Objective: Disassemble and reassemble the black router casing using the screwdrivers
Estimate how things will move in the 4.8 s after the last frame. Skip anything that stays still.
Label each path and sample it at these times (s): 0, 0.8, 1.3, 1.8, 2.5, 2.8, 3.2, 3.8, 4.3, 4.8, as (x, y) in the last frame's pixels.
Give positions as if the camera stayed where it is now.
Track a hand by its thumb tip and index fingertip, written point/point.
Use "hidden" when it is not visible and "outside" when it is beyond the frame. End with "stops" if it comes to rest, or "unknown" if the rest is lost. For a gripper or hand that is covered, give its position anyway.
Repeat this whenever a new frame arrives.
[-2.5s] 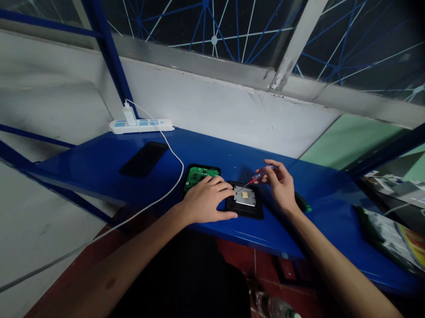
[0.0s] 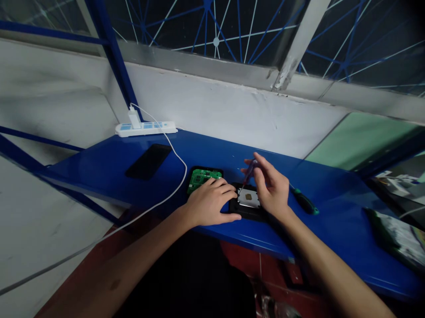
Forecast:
right hand: (257, 173)/(254, 155) (249, 177)/(249, 159) (248, 175)/(250, 159) (249, 175)/(252, 158) (255, 175)/(253, 156) (252, 175)/(254, 156) (255, 174)/(256, 153) (250, 175)/(253, 155) (249, 176)/(253, 154) (254, 175)/(255, 152)

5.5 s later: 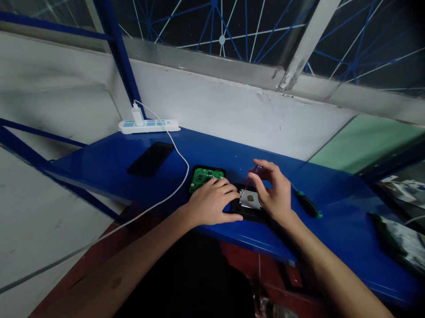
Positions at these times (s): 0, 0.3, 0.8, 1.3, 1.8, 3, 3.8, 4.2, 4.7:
red screwdriver with clear handle: (250, 179) (253, 179) (278, 169) (268, 176) (275, 181) stops
green circuit board: (205, 178) (205, 178) (205, 178) (205, 178) (205, 178) (205, 178) (244, 188) stops
black router base shell: (208, 167) (208, 167) (208, 167) (208, 167) (208, 167) (208, 167) (244, 196) (242, 195) (240, 199)
black router cover with metal plate: (250, 201) (250, 201) (250, 202) (251, 201) (251, 200) (287, 207) (285, 214) stops
left hand: (242, 218)/(240, 198) (242, 218)/(240, 199) (242, 218)/(240, 198) (242, 220)/(240, 198) (242, 220)/(240, 198) (273, 226)/(271, 209) (236, 212)/(244, 175) (234, 210)/(241, 170) (231, 210)/(238, 167)
right hand: (251, 175)/(253, 162) (253, 175)/(253, 161) (277, 159)/(282, 152) (266, 172)/(267, 168) (270, 169)/(273, 167) (292, 164)/(287, 167) (258, 202)/(258, 182) (253, 216)/(255, 190) (255, 216)/(258, 188)

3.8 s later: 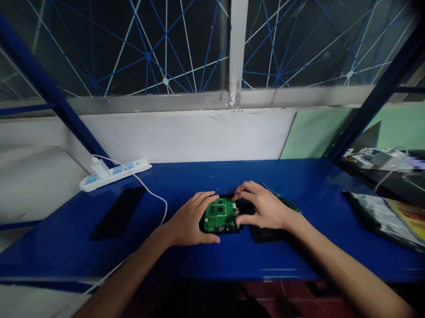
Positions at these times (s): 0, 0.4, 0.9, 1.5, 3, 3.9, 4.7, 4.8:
green circuit board: (221, 215) (222, 215) (222, 212) (222, 212) (227, 195) (226, 191) stops
black router base shell: (222, 223) (220, 224) (219, 228) (220, 229) (212, 223) stops
left hand: (220, 244)/(220, 198) (218, 241)/(217, 194) (216, 242)/(213, 191) (216, 245)/(213, 191) (222, 212)/(218, 181) (221, 207)/(214, 182) (223, 212)/(213, 175) (223, 211)/(217, 176)
right hand: (237, 225)/(234, 202) (237, 242)/(235, 211) (238, 242)/(236, 209) (241, 219)/(228, 192) (236, 218)/(236, 174) (237, 208)/(237, 172) (234, 208)/(236, 173) (233, 209)/(235, 174)

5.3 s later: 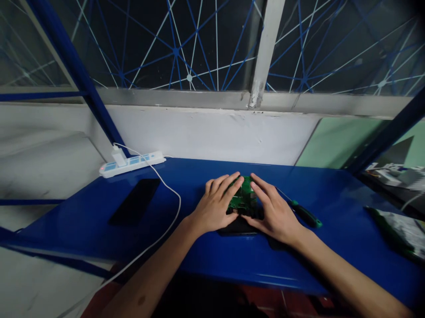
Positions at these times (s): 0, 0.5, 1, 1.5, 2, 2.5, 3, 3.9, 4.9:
left hand: (234, 208)/(243, 178) (242, 221)/(235, 178) (249, 229)/(237, 181) (250, 229)/(234, 179) (244, 215)/(230, 173) (241, 220)/(237, 177) (242, 217)/(235, 178) (240, 217)/(235, 177) (244, 211)/(253, 174)
right hand: (246, 213)/(251, 183) (241, 229)/(249, 181) (243, 225)/(254, 176) (245, 223)/(254, 173) (253, 213)/(260, 170) (253, 218)/(257, 175) (252, 216)/(256, 174) (252, 215)/(260, 172) (248, 222)/(265, 169)

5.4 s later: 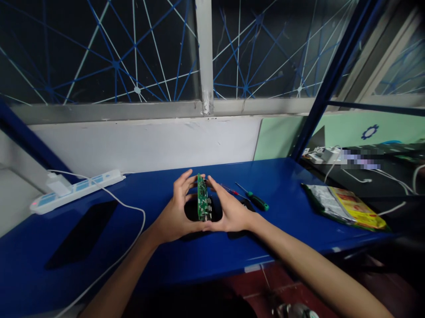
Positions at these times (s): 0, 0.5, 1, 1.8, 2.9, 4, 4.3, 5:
green circuit board: (203, 198) (198, 196) (198, 204) (193, 207) (198, 207) (199, 216) (200, 217) (201, 225)
black router base shell: (195, 213) (195, 213) (195, 213) (195, 213) (198, 227) (201, 230) stops
left hand: (210, 224)/(190, 170) (196, 217)/(174, 175) (194, 221)/(189, 183) (188, 222)/(187, 190) (192, 239)/(183, 192) (193, 239)/(190, 199) (194, 241)/(193, 202) (194, 244)/(196, 210)
right hand: (204, 235)/(209, 176) (204, 226)/(211, 173) (208, 227)/(205, 179) (213, 215)/(201, 184) (219, 215)/(208, 180) (215, 217)/(205, 192) (214, 217)/(205, 192) (221, 194)/(216, 181)

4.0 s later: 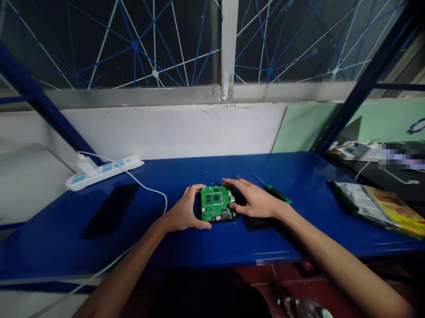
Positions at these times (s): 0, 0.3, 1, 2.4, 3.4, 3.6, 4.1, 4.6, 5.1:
green circuit board: (217, 203) (218, 205) (219, 213) stops
black router cover with metal plate: (258, 221) (258, 221) (258, 221) (255, 206) (222, 184) (222, 184) stops
left hand: (209, 226)/(206, 187) (211, 228)/(209, 190) (211, 230)/(212, 198) (246, 237)/(249, 183) (219, 207)/(217, 178) (217, 204)/(218, 175) (219, 205)/(217, 171) (217, 203)/(215, 171) (218, 201)/(217, 170)
right hand: (233, 206)/(222, 180) (231, 206)/(222, 181) (239, 184)/(233, 171) (266, 161)/(255, 157) (233, 204)/(233, 163) (232, 205)/(235, 164) (231, 205)/(233, 164) (232, 201)/(233, 163) (230, 201)/(234, 163)

